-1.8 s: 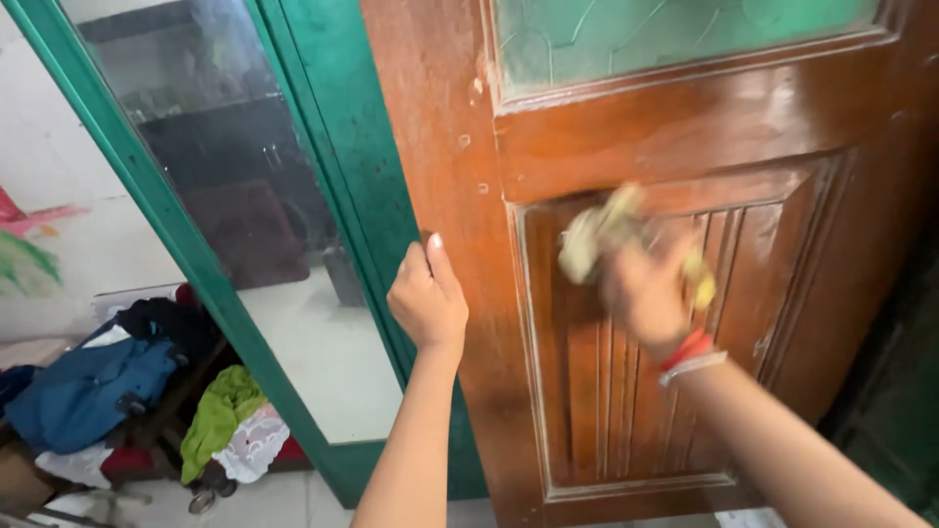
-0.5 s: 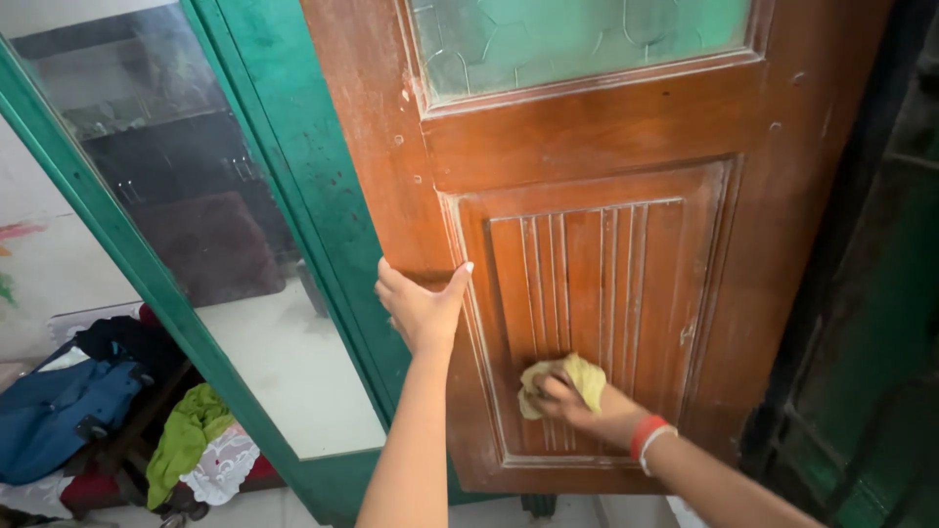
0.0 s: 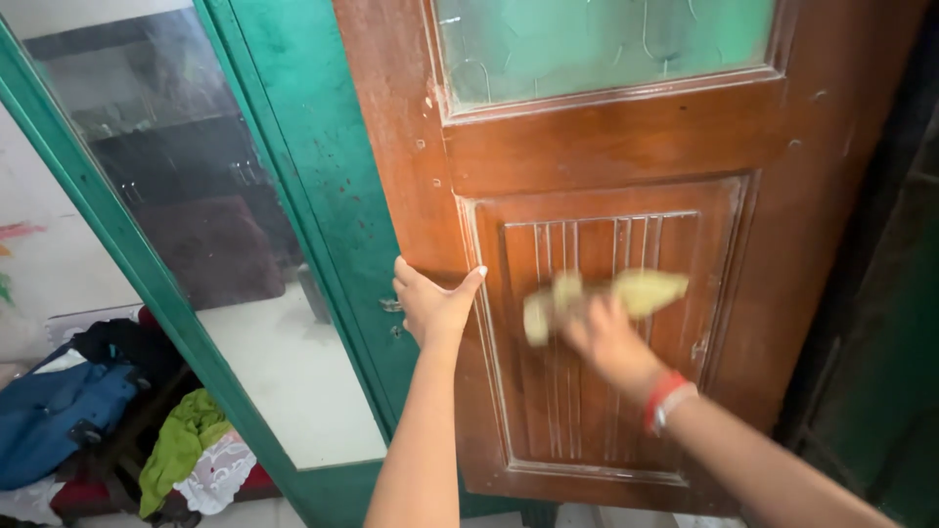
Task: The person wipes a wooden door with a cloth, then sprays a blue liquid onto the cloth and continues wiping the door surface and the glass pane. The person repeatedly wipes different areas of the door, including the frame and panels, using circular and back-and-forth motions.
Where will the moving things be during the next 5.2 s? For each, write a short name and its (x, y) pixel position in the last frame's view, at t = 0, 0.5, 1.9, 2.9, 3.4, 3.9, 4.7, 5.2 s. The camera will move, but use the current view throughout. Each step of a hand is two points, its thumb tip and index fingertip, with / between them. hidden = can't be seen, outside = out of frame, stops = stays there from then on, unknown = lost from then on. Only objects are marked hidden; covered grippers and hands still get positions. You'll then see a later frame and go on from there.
yellow cloth: (587, 298) (636, 279) (641, 423) (595, 390) (599, 457) (529, 471) (650, 485) (518, 490)
wooden door with glass pane: (602, 220) (599, 214) (594, 225) (590, 241) (593, 242) (591, 237) (591, 242) (600, 232)
left hand: (481, 271)/(396, 258) (488, 286)/(401, 262) (488, 317)/(401, 274) (486, 347)/(410, 311) stops
right hand: (598, 334)/(559, 310) (647, 285)/(609, 282) (641, 439)/(616, 430) (594, 405)/(561, 392) (597, 473)/(577, 462) (527, 482)/(504, 467) (632, 501)/(618, 470) (535, 460)/(530, 457)

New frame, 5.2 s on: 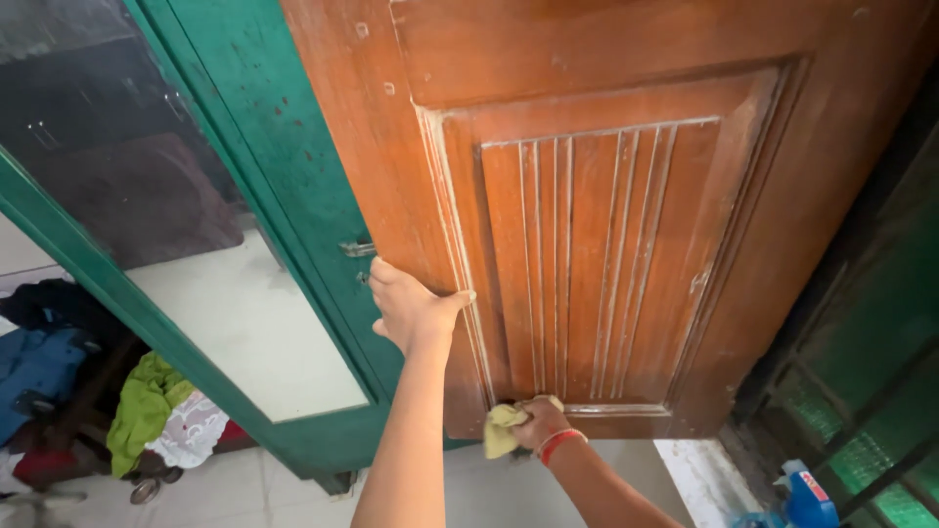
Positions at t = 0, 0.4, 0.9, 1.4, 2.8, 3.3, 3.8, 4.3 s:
yellow cloth: (506, 427) (465, 350) (411, 54) (455, 365) hidden (472, 156) outside outside
wooden door with glass pane: (594, 154) (595, 141) (618, 123) (604, 142) (622, 155) (640, 98) (632, 42) outside
left hand: (471, 296)/(379, 261) (470, 306)/(391, 271) (342, 171)/(375, 186) (331, 150)/(381, 197) (487, 326)/(412, 319) (431, 285)/(417, 300) (345, 151)/(368, 163) (273, 46)/(323, 80)
right hand: (522, 397)/(517, 395) (483, 335)/(471, 332) (426, 112)/(370, 43) (429, 365)/(426, 365) unknown

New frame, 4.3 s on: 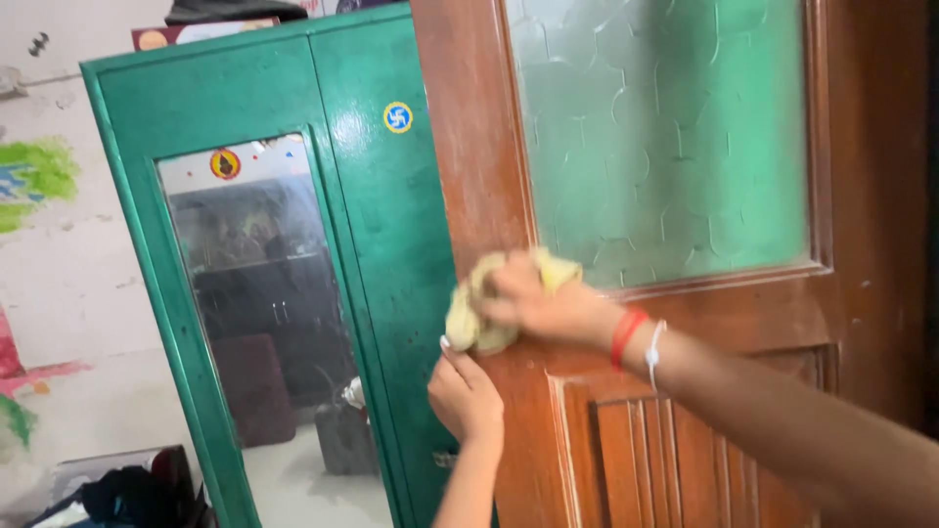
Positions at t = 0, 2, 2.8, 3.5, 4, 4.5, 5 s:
yellow cloth: (487, 301) hidden (662, 312) (853, 343) (855, 383) outside (862, 412)
wooden door with glass pane: (675, 308) (649, 177) (630, 349) (663, 364) (687, 394) (681, 410) (703, 415)
left hand: (448, 337)/(469, 355) (502, 39)/(413, 20) (512, 212)/(422, 191) (817, 389)/(816, 371) (841, 459)/(844, 427) outside (879, 494)/(877, 448)
right hand: (506, 303)/(481, 298) outside (675, 321)/(680, 301) (848, 398)/(836, 364) (871, 426)/(850, 395) outside (854, 470)/(851, 440)

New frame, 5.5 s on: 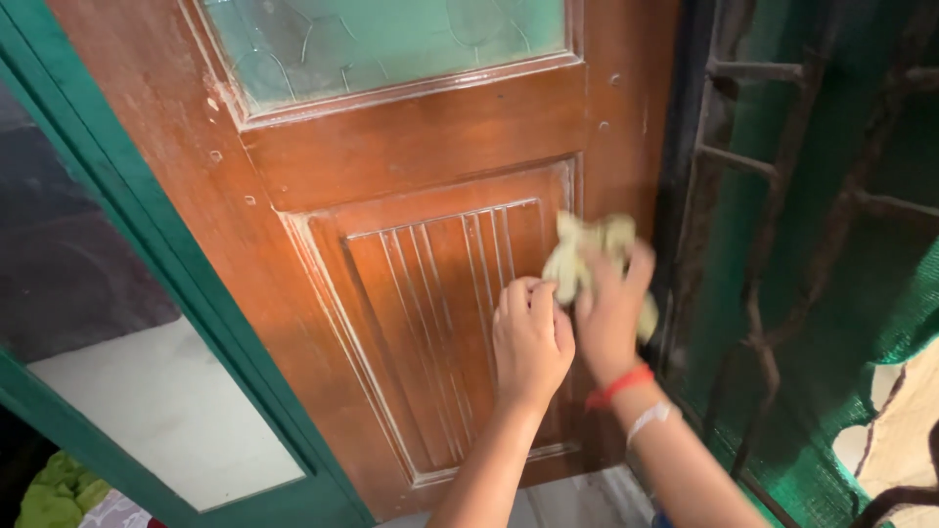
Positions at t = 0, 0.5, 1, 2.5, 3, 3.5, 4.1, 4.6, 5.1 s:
yellow cloth: (590, 252) (605, 395) (606, 374) (458, 474) (562, 455) (419, 471) (393, 255) (391, 321) (391, 327)
wooden door with glass pane: (440, 220) (449, 233) (453, 234) (478, 228) (491, 222) (507, 219) (456, 202) (456, 202) (451, 214)
left hand: (556, 307)/(555, 284) (557, 365)/(554, 350) (543, 378)/(539, 368) (446, 491)/(440, 493) (476, 498)/(470, 501) (416, 506)/(401, 494) (347, 297)/(323, 274) (270, 266)/(204, 249) (264, 187)/(179, 189)
right hand: (590, 288)/(586, 246) (580, 396)/(611, 385) (605, 377)/(628, 367) (469, 482)/(476, 460) (553, 463)/(571, 449) (432, 473)/(435, 456) (434, 287)/(398, 251) (431, 340)/(392, 310) (429, 344)/(390, 317)

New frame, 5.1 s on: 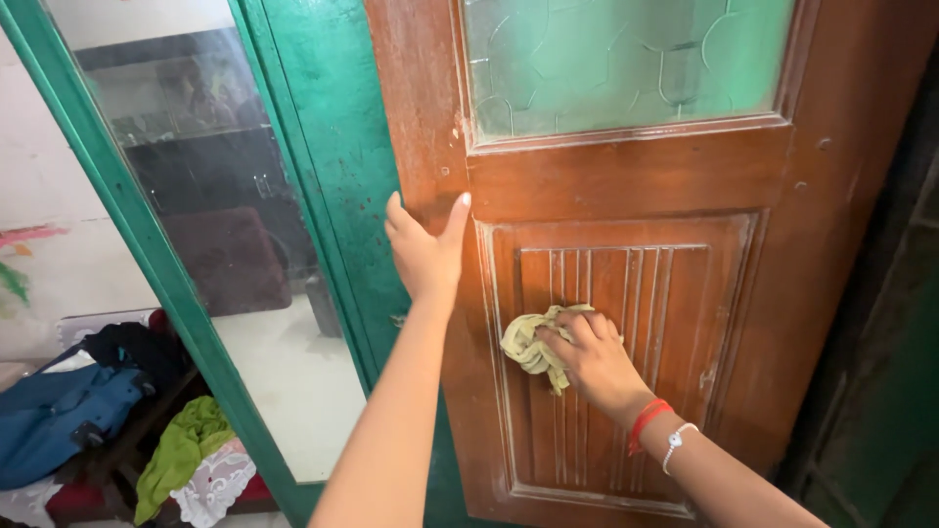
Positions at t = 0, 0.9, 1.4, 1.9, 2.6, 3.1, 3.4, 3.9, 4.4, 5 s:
yellow cloth: (536, 340) (543, 267) (543, 383) (553, 429) (553, 439) (557, 293) (556, 421) (561, 287) (568, 492) (556, 345)
wooden door with glass pane: (613, 246) (631, 240) (607, 252) (614, 269) (610, 266) (614, 252) (611, 258) (614, 244) (614, 254) (616, 261)
left hand: (466, 201)/(397, 194) (469, 215)/(409, 240) (463, 223)/(403, 232) (487, 311)/(407, 310) (485, 340)/(412, 338) (485, 342)/(411, 340) (487, 340)/(413, 336) stops
right hand: (568, 363)/(539, 331) (563, 284)/(540, 251) (572, 390)/(558, 380) (574, 439)/(553, 416) (575, 460)/(561, 452) (582, 314)/(570, 300) (577, 441)/(563, 425) (583, 314)/(566, 293) (572, 513)/(553, 497) (572, 363)/(562, 352)

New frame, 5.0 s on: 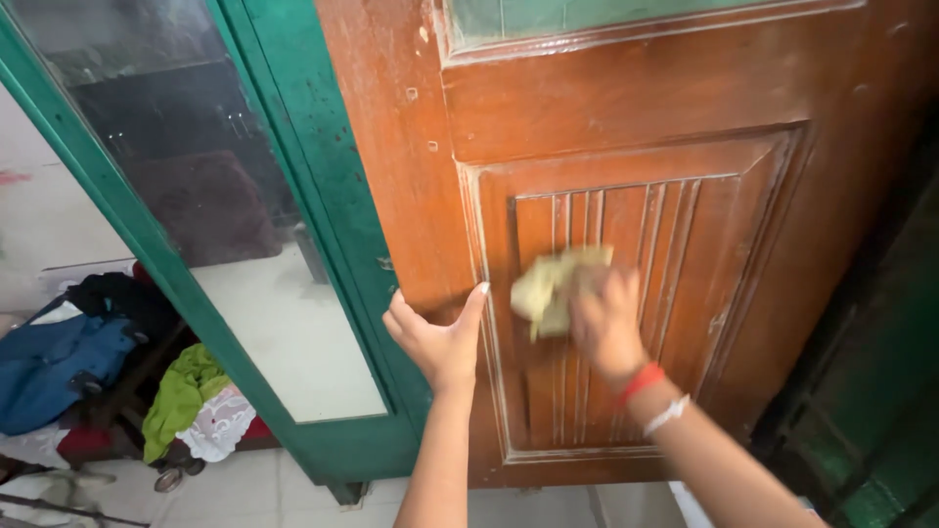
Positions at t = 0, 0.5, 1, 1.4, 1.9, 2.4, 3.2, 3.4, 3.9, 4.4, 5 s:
yellow cloth: (555, 289) (544, 316) (529, 421) (502, 309) (492, 352) (477, 250) (486, 290) (465, 203) (498, 388) (491, 292) (477, 217)
left hand: (482, 286)/(403, 283) (485, 289)/(405, 286) (483, 289)/(404, 287) (480, 288)/(402, 288) (463, 287)/(404, 288) (457, 285)/(412, 288) (455, 287)/(414, 294) stops
right hand: (573, 308)/(562, 296) (568, 325)/(547, 304) (541, 436)/(531, 418) (515, 328)/(495, 306) (492, 369)/(494, 361) (485, 265)/(489, 255) (496, 309)/(498, 300) (482, 219)/(484, 211) (510, 397)/(512, 381) (502, 317)/(504, 296) (495, 247)/(497, 233)

